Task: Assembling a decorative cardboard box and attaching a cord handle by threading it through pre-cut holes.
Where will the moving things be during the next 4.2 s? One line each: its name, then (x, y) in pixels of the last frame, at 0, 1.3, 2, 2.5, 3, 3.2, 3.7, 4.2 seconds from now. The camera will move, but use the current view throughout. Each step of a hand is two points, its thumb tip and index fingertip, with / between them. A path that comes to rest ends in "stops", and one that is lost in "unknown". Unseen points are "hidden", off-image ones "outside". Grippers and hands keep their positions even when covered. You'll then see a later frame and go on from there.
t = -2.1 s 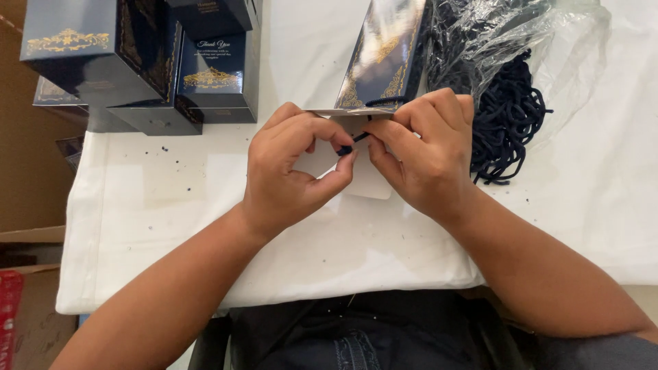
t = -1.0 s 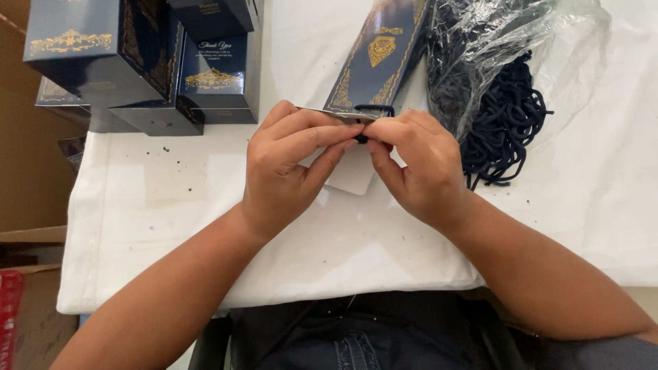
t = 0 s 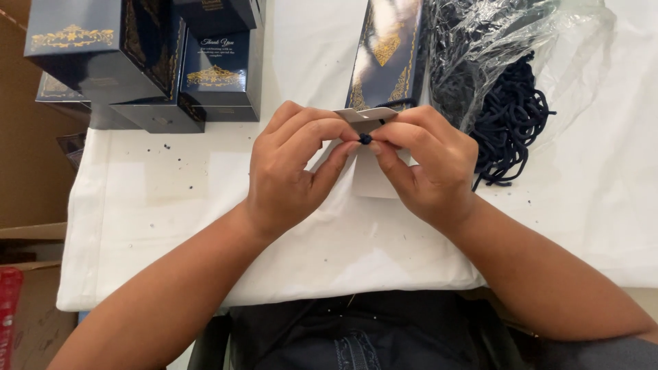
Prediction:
navy gift box with gold ornament: (385, 70) (383, 72) (380, 75) (382, 75) (381, 74) (381, 73) (374, 92) (374, 90)
navy cord handle: (365, 139) (356, 143) (351, 157) (348, 157) (347, 153) (345, 152) (371, 134) (374, 129)
left hand: (353, 137)/(349, 139) (353, 141)/(352, 137) (360, 149)/(342, 149) (347, 146)/(335, 152) (334, 139)/(326, 150) (327, 138)/(326, 149) (321, 188)/(291, 147) (337, 181)/(356, 101)
right hand: (377, 137)/(377, 133) (373, 143)/(371, 143) (364, 148)/(362, 146) (365, 148)/(367, 151) (368, 140)/(370, 148) (370, 137)/(370, 147) (456, 169)/(439, 159) (366, 131)/(370, 124)

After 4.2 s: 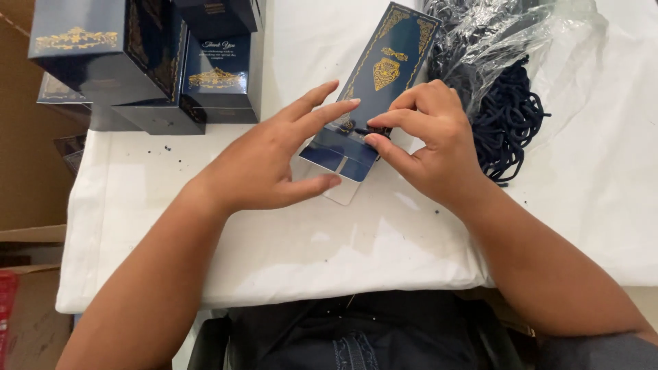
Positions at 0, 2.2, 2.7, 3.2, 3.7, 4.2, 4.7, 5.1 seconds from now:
navy gift box with gold ornament: (375, 92) hidden (37, 148) stops
navy gift box with gold ornament: (218, 14) (218, 14) (218, 14) (218, 14) (253, 15) (237, 30) (420, 145) (417, 61)
right hand: (367, 133)/(370, 126) (376, 148)/(363, 149) (323, 85)/(332, 48) (185, 4)/outside (257, 64)/(273, 6) (244, 128)/(271, 52) (578, 161)/(509, 115) outside

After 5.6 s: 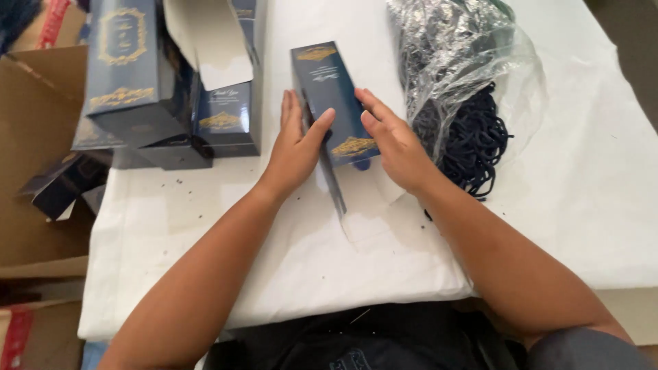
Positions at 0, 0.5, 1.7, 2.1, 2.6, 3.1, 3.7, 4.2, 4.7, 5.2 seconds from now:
navy gift box with gold ornament: (333, 106) (343, 103) (317, 88) (317, 79) (313, 78) (312, 81) (341, 105) stops
navy cord handle: hidden hidden (546, 80) (482, 132) (370, 201) (366, 197) (373, 188) stops
left hand: (334, 109)/(295, 92) (363, 191)/(360, 138) (370, 199)/(314, 188) (360, 180)/(335, 129) (343, 141)/(329, 111) (325, 145)/(327, 111) (337, 170)/(346, 141) (340, 181)/(349, 158) (344, 178)/(347, 150) (345, 180)/(350, 152)
right hand: (364, 115)/(356, 89) (501, 118)/(485, 137) (588, 94)/(585, 91) (504, 124)/(484, 122) (398, 204)/(398, 190) (370, 172)/(383, 166) (371, 134)/(367, 130) (356, 152)/(360, 141) stops

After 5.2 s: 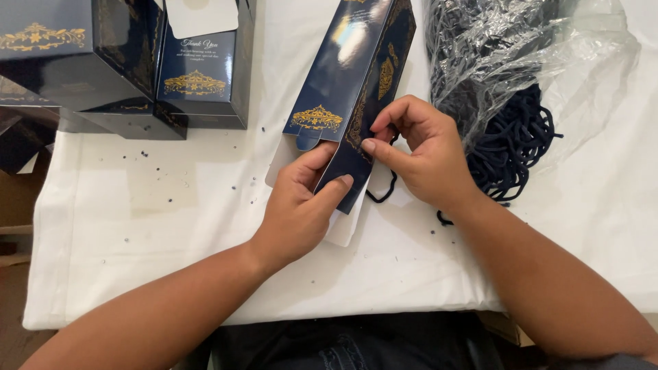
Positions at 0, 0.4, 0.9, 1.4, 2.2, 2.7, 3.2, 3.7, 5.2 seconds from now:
navy gift box with gold ornament: (352, 82) (354, 81) (354, 82) (377, 69) (352, 82) (333, 79) (341, 82) (341, 80) (362, 84)
navy cord handle: (387, 185) (385, 190) (380, 191) (386, 179) (388, 187) (384, 178) (388, 169) (387, 165) (377, 162)
left hand: (349, 176)/(357, 140) (351, 173)/(359, 145) (342, 166)/(350, 149) (350, 177)/(355, 157) (368, 231)/(370, 191) (355, 195)/(370, 162) (357, 199)/(370, 168) (339, 209)/(369, 144) (341, 157)/(344, 159)
right hand: (363, 144)/(374, 127) (363, 143)/(372, 133) (375, 134)/(369, 131) (408, 139)/(401, 130) (396, 159)/(390, 152) (380, 143)/(376, 142) (376, 148)/(373, 151) (368, 144)/(372, 149) (356, 156)/(362, 158)

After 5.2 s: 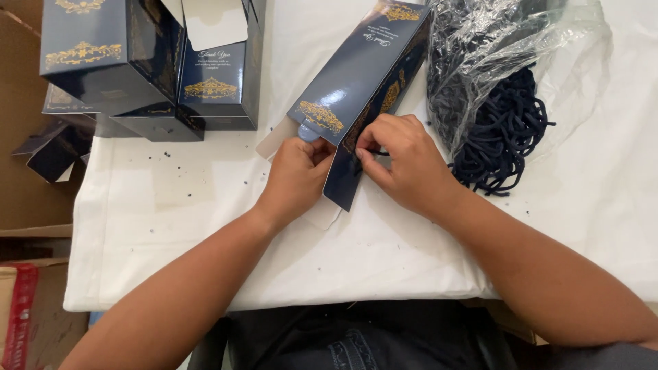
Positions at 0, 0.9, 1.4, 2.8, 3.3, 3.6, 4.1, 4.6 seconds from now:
navy gift box with gold ornament: (362, 82) (359, 83) (357, 80) (362, 82) (371, 85) (379, 81) (367, 79) (367, 79)
navy cord handle: (378, 154) (374, 158) (366, 152) (385, 155) (342, 164) (286, 158) (333, 137) (348, 148)
left hand: (345, 151)/(348, 153) (343, 154)/(341, 162) (342, 159)/(343, 164) (343, 153)/(341, 165) (313, 182)/(304, 185) (232, 150)/(224, 165) (321, 150)/(325, 130) (329, 150)/(329, 130)
right hand: (358, 149)/(364, 151) (359, 159)/(369, 158) (361, 150)/(369, 154) (356, 150)/(358, 129) (361, 146)/(343, 129) (366, 142)/(357, 134) (345, 181)/(357, 165) (344, 145)/(349, 149)

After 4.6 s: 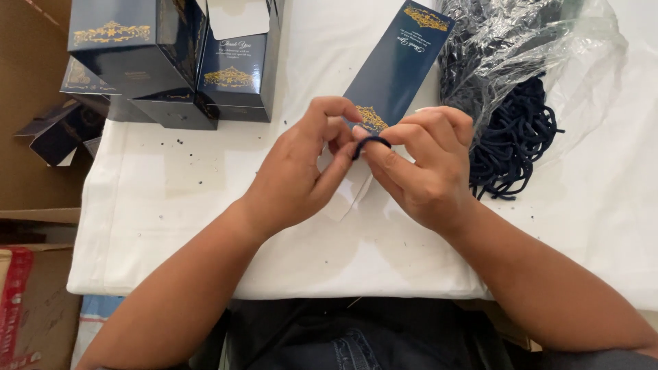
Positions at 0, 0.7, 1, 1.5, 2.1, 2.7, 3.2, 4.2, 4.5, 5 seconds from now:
navy cord handle: (368, 142) (359, 153) (366, 148) (372, 142) (379, 151) (374, 153) (372, 148) (374, 155) (377, 155) (380, 155)
left hand: (349, 142)/(351, 123) (348, 157)/(351, 117) (358, 155)/(367, 124) (359, 149)/(365, 124) (370, 157)/(362, 118) (361, 149)/(366, 117) (351, 142)/(357, 117) (355, 150)/(367, 128) (364, 150)/(373, 139) (367, 151)/(374, 141)
right hand: (365, 139)/(369, 143) (363, 152)/(373, 160) (377, 154)/(375, 160) (372, 146)/(378, 154) (376, 147)/(388, 147) (373, 150)/(379, 149) (381, 149)/(380, 150) (371, 152)/(378, 152) (372, 156)/(381, 152) (392, 157)/(390, 156)

